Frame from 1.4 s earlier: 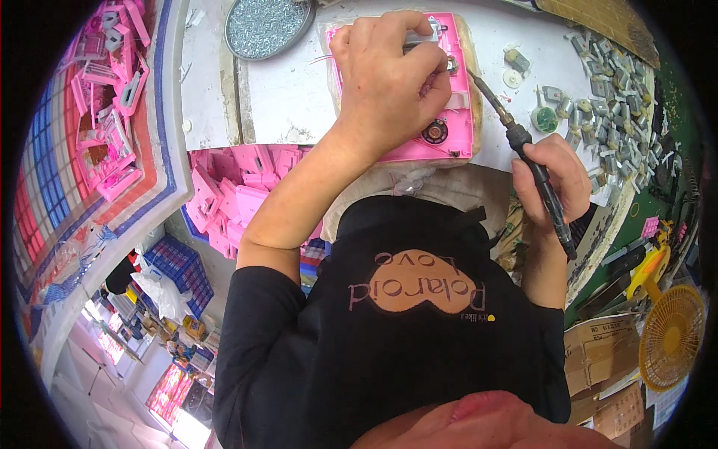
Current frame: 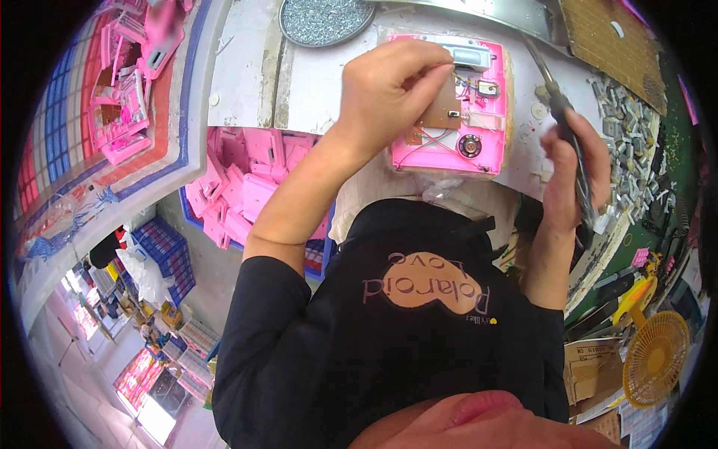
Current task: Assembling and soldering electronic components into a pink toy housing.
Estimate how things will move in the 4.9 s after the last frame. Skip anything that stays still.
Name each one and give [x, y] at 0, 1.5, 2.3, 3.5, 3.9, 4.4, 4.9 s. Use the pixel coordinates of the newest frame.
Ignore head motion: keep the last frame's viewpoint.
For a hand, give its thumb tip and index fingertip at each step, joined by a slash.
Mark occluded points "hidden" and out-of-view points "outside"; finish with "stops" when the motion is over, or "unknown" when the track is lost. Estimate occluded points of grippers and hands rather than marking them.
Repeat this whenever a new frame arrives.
black soldering iron: [563, 119] [494, 76] [524, 139] [535, 136] [526, 129] stops
left hand: [438, 67]/[440, 58] [445, 78]/[434, 70] [442, 72]/[430, 72] [442, 73]/[430, 74] [443, 70]/[431, 72] stops
right hand: [546, 141]/[568, 113] [473, 94]/[476, 56] [516, 143]/[527, 121] [528, 143]/[533, 120] [519, 134]/[523, 108] [517, 129]/[520, 104] [517, 128]/[520, 105]

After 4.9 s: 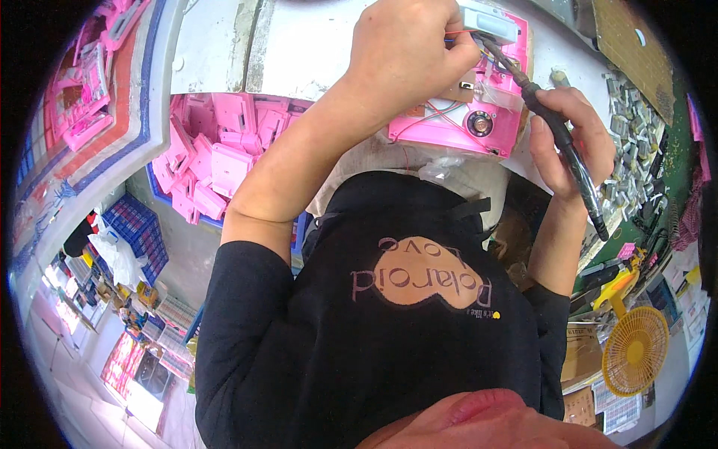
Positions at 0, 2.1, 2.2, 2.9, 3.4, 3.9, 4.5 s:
black soldering iron: [545, 112] [559, 128] [571, 139] [610, 147] [536, 77] [560, 184] [550, 175]
left hand: [461, 33]/[444, 31] [461, 35]/[446, 34] [461, 35]/[446, 34] [491, 102]/[497, 93] [492, 83]/[492, 75] [484, 103]/[480, 94] [482, 106]/[477, 95]
right hand: [536, 112]/[546, 90] [552, 132]/[567, 110] [562, 145]/[580, 124] [592, 162]/[619, 145] [508, 92]/[531, 53] [564, 194]/[566, 167] [549, 180]/[549, 158]

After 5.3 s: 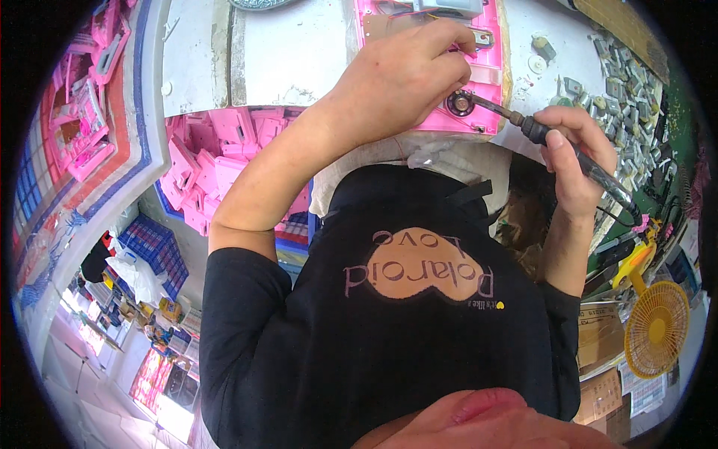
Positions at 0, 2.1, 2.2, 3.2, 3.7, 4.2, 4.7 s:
black soldering iron: [547, 138] [652, 210] [660, 222] hidden hidden hidden hidden
thin yellow wire: [450, 30] [450, 30] [450, 30] [450, 30] [462, 31] [475, 31] [464, 28]
left hand: [460, 84]/[456, 75] [436, 85]/[443, 80] [436, 86]/[441, 81] [424, 89]/[451, 82] [453, 62]/[475, 38] [450, 62]/[471, 39] [458, 58]/[463, 36]
right hand: [548, 137]/[539, 114] [660, 221]/[664, 203] [666, 231]/[670, 217] [582, 98]/[580, 85] [484, 39]/[506, 45] [497, 41]/[509, 45] [493, 42]/[512, 34]

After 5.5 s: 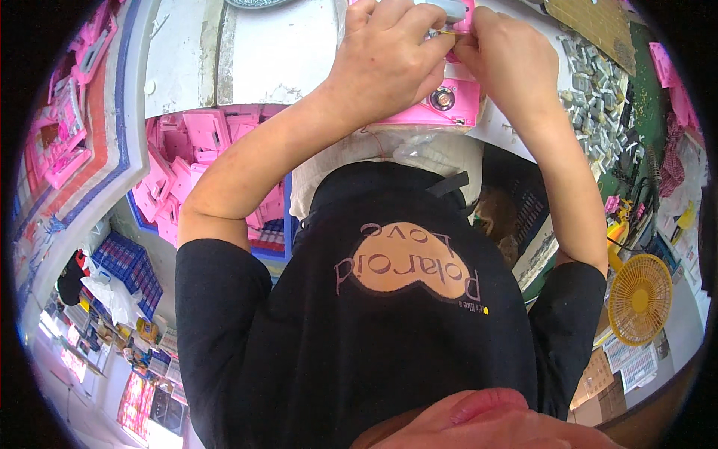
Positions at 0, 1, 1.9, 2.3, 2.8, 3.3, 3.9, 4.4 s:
pink plastic back cover: hidden hidden hidden [554, 46] [430, 48] [416, 57] stops
left hand: [438, 64]/[451, 36] [432, 44]/[443, 33] [451, 26]/outside [492, 25]/outside [414, 76]/[373, 1] [389, 90]/[353, 38] [382, 133]/[362, 40] [330, 88]/[332, 39]

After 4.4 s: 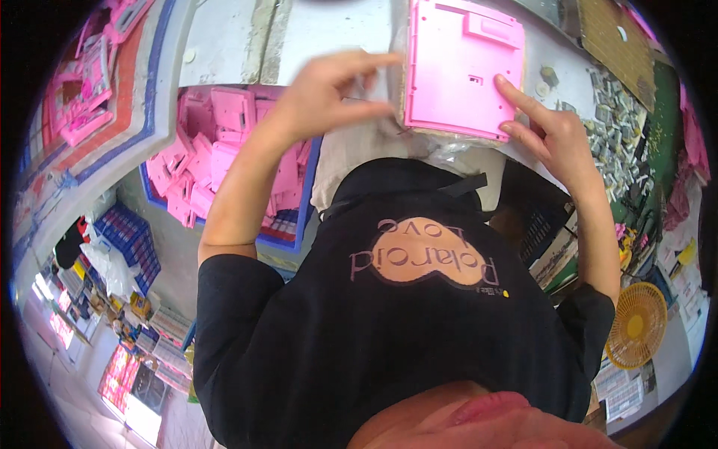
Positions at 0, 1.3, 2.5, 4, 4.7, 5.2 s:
left hand: [378, 85]/[387, 39] [418, 13]/[410, 13] outside [488, 122]/[489, 122] [476, 106]/[451, 106] [457, 91]/[457, 83]
right hand: [507, 127]/[495, 83] outside outside [508, 129]/[513, 111] [514, 114]/[518, 110] [544, 85]/[547, 71]

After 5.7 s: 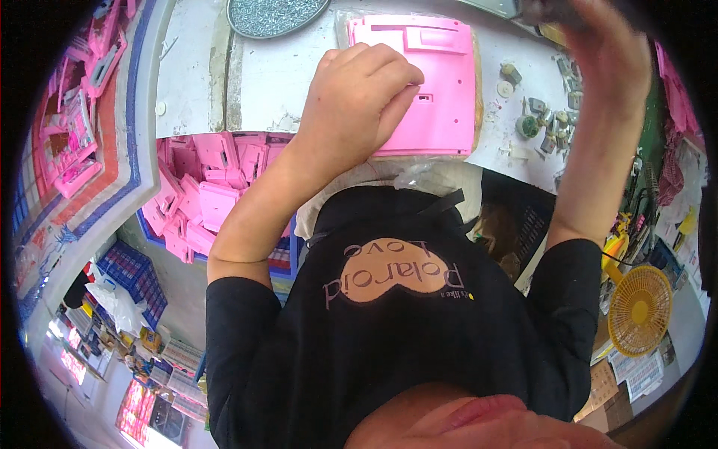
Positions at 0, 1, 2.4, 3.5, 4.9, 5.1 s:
dark electric screwdriver: hidden [639, 122] [617, 184] [585, 223] [586, 4] [582, 5]
left hand: [409, 87]/[411, 80] [459, 93]/[454, 83] [396, 64]/[385, 52] [388, 63]/[377, 51] [429, 118]/[425, 103] [432, 121]/[425, 106]

